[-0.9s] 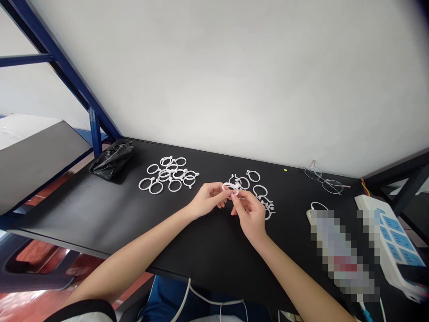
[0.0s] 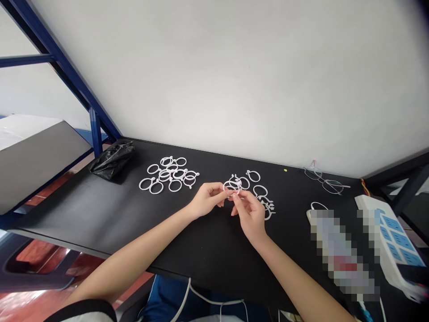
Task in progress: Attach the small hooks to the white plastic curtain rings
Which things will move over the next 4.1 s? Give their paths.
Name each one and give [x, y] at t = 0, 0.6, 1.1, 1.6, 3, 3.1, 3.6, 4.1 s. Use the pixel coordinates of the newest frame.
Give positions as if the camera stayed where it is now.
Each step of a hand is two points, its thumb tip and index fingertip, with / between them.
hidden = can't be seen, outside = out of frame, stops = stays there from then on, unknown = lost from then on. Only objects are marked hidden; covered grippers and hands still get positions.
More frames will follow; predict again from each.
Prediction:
white plastic curtain ring: [231, 187] [231, 186] [234, 191] [234, 194] [186, 167] stops
left hand: [233, 193]/[227, 199] [234, 193]/[226, 201] [236, 198]/[225, 206] [234, 196]/[228, 205] [190, 164]/[192, 162] [190, 163]/[190, 162] [183, 162]/[186, 163] [184, 163]/[189, 168]
right hand: [235, 195]/[232, 195] [235, 193]/[233, 195] [234, 191]/[234, 202] [235, 189]/[237, 205] [225, 205]/[220, 203] [225, 205]/[220, 204] [225, 205]/[222, 206] [225, 204]/[224, 207]

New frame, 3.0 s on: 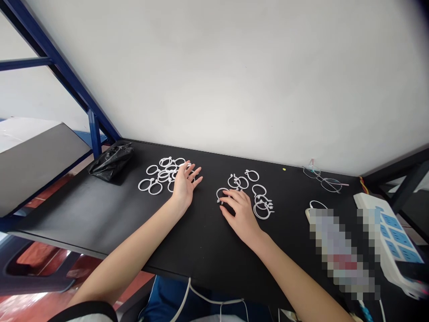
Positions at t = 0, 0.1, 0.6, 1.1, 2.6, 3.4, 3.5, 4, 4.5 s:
left hand: [189, 164]/[190, 163] [188, 163]/[189, 163] [181, 162]/[185, 163] [183, 163]/[188, 168] [221, 189]/[227, 186] [221, 195]/[229, 192] [221, 195]/[229, 191] [225, 209]/[237, 194] [230, 205]/[232, 187]
right hand: [224, 205]/[219, 203] [224, 205]/[219, 204] [224, 205]/[221, 205] [224, 204]/[223, 207] [228, 200]/[225, 198] [227, 201]/[223, 196] [227, 202]/[222, 193] [229, 201]/[224, 198] [231, 199]/[227, 197]

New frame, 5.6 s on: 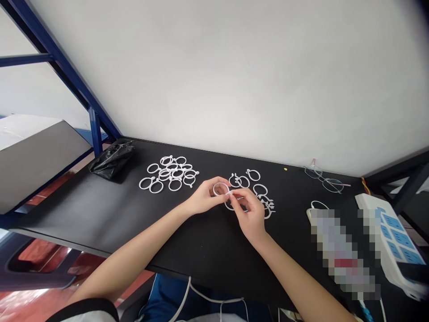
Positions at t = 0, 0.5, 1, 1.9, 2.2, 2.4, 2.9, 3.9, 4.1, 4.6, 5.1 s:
left hand: [231, 196]/[230, 189] [232, 193]/[229, 193] [233, 200]/[227, 194] [234, 196]/[226, 203] [234, 197]/[226, 203] [234, 197]/[226, 204] [234, 199]/[227, 207] [234, 198]/[226, 207] [234, 198]/[227, 203] [234, 197]/[227, 200] [233, 199]/[228, 199]
right hand: [233, 197]/[230, 194] [231, 198]/[228, 196] [231, 199]/[229, 196] [230, 202]/[229, 213] [230, 203]/[227, 214] [230, 204]/[225, 214] [229, 207]/[222, 215] [229, 206]/[224, 215] [226, 208]/[222, 214] stops

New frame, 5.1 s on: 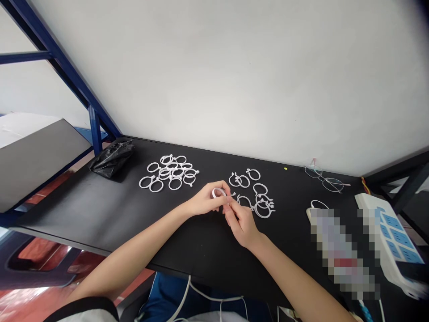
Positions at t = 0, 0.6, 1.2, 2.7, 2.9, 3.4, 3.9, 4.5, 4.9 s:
white plastic curtain ring: [219, 194] [219, 192] [218, 188] [187, 169] [187, 169] [187, 169] [187, 169] [187, 169] hidden
white plastic curtain ring: hidden hidden [232, 202] [232, 202] [231, 202] [229, 203] [241, 210] [239, 216] [232, 217]
left hand: [233, 198]/[228, 198] [230, 200]/[231, 194] [231, 192]/[225, 191] [202, 170]/[191, 162] [203, 170]/[196, 164] [229, 188]/[229, 185] [238, 205]/[234, 193] [243, 237]/[247, 206] [246, 235]/[249, 211]
right hand: [226, 207]/[223, 215] [226, 206]/[222, 216] [230, 202]/[226, 209] [230, 199]/[228, 202] [227, 203]/[223, 201] [232, 201]/[225, 206] [233, 196]/[233, 197] [226, 200]/[226, 206] [228, 211]/[225, 209]

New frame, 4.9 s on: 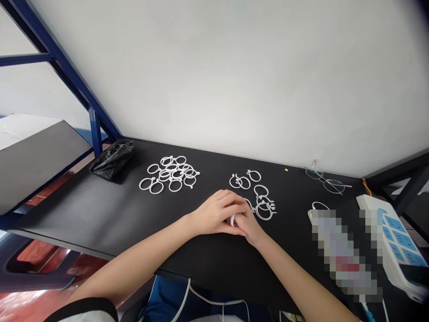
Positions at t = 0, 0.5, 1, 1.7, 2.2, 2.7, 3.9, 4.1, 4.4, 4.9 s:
white plastic curtain ring: [233, 219] [232, 212] [233, 211] [235, 202] [232, 208] [229, 209] hidden hidden [224, 193] [192, 174]
left hand: [247, 238]/[249, 213] [246, 224]/[247, 205] [244, 220]/[245, 204] [242, 213]/[240, 195] [240, 216]/[239, 205] [238, 212]/[234, 207] [234, 214]/[234, 211] [235, 214]/[235, 210] [233, 198]/[230, 193] [200, 171]/[200, 172]
right hand: [229, 213]/[226, 211] [225, 205]/[228, 214] [229, 204]/[238, 219] [238, 188]/[239, 208] [236, 189]/[235, 212] [232, 198]/[232, 218] [230, 201]/[232, 222] [232, 200]/[231, 220] [231, 199]/[227, 206] [228, 199]/[230, 183]

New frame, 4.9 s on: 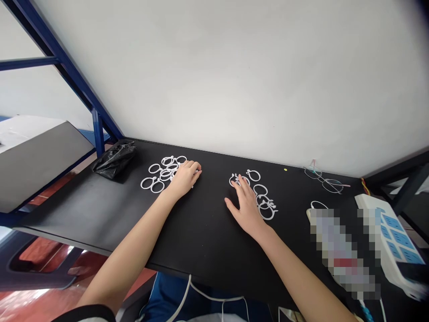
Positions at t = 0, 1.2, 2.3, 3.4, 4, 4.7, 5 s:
white plastic curtain ring: [244, 182] [238, 199] [224, 203] [223, 197] stops
white plastic curtain ring: [235, 182] [229, 191] stops
left hand: [200, 171]/[201, 172] [219, 193]/[225, 191] [235, 212]/[234, 203] [231, 213]/[229, 197] [233, 198]/[233, 193] [234, 199]/[231, 200] [234, 199]/[231, 200]
right hand: [228, 198]/[230, 182] [232, 197]/[226, 201] [226, 203]/[226, 207] [233, 202]/[229, 196] [233, 199]/[230, 195] [235, 203]/[228, 210] [235, 203]/[228, 211]

